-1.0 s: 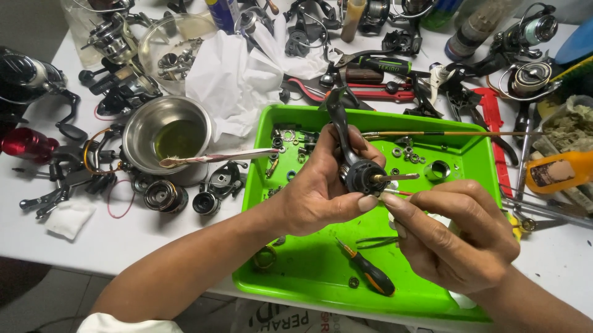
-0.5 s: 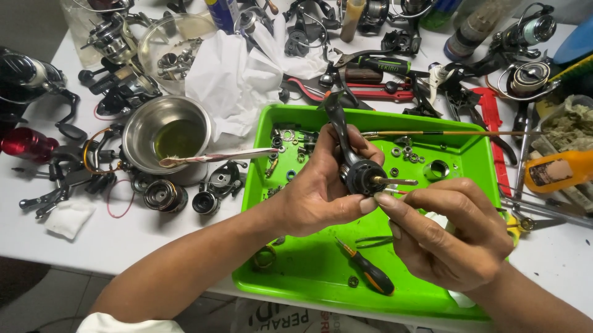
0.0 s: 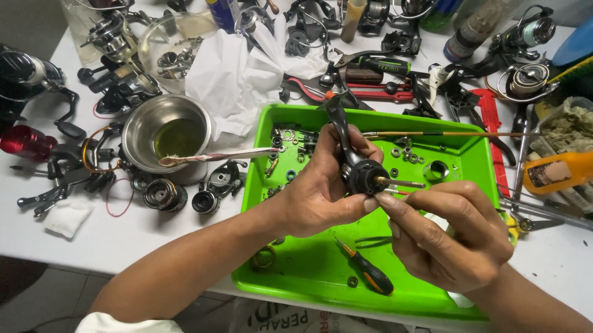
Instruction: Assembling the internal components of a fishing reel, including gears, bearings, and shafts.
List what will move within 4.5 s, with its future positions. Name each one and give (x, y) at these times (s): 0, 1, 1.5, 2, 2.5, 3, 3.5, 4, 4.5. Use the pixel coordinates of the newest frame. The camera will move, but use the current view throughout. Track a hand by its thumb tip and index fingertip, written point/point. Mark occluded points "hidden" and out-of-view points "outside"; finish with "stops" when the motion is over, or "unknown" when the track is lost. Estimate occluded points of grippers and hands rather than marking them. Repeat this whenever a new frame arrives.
black fishing reel body with shaft: (359, 170) (344, 145) (347, 152) (357, 161) (358, 160) (359, 161) (360, 161) (359, 160) (351, 163)
small red-handled brush: (400, 192) (396, 192) (387, 194) hidden hidden hidden hidden hidden hidden
metal tweezers: (378, 241) (378, 241) (392, 231) (396, 190) stops
left hand: (371, 201)/(360, 149) (361, 167)/(345, 125) (356, 179)/(342, 131) (367, 189)/(350, 143) (367, 189)/(346, 145) (368, 187)/(348, 147) (369, 186)/(349, 146) (369, 187)/(348, 147) (372, 190)/(344, 144)
right hand: (398, 216)/(388, 199) (401, 190)/(412, 189) (391, 245)/(395, 229) (403, 212)/(404, 187) (407, 211)/(405, 186) (403, 212)/(399, 189) (401, 208)/(398, 191) (402, 209)/(401, 190) (396, 208)/(401, 189)

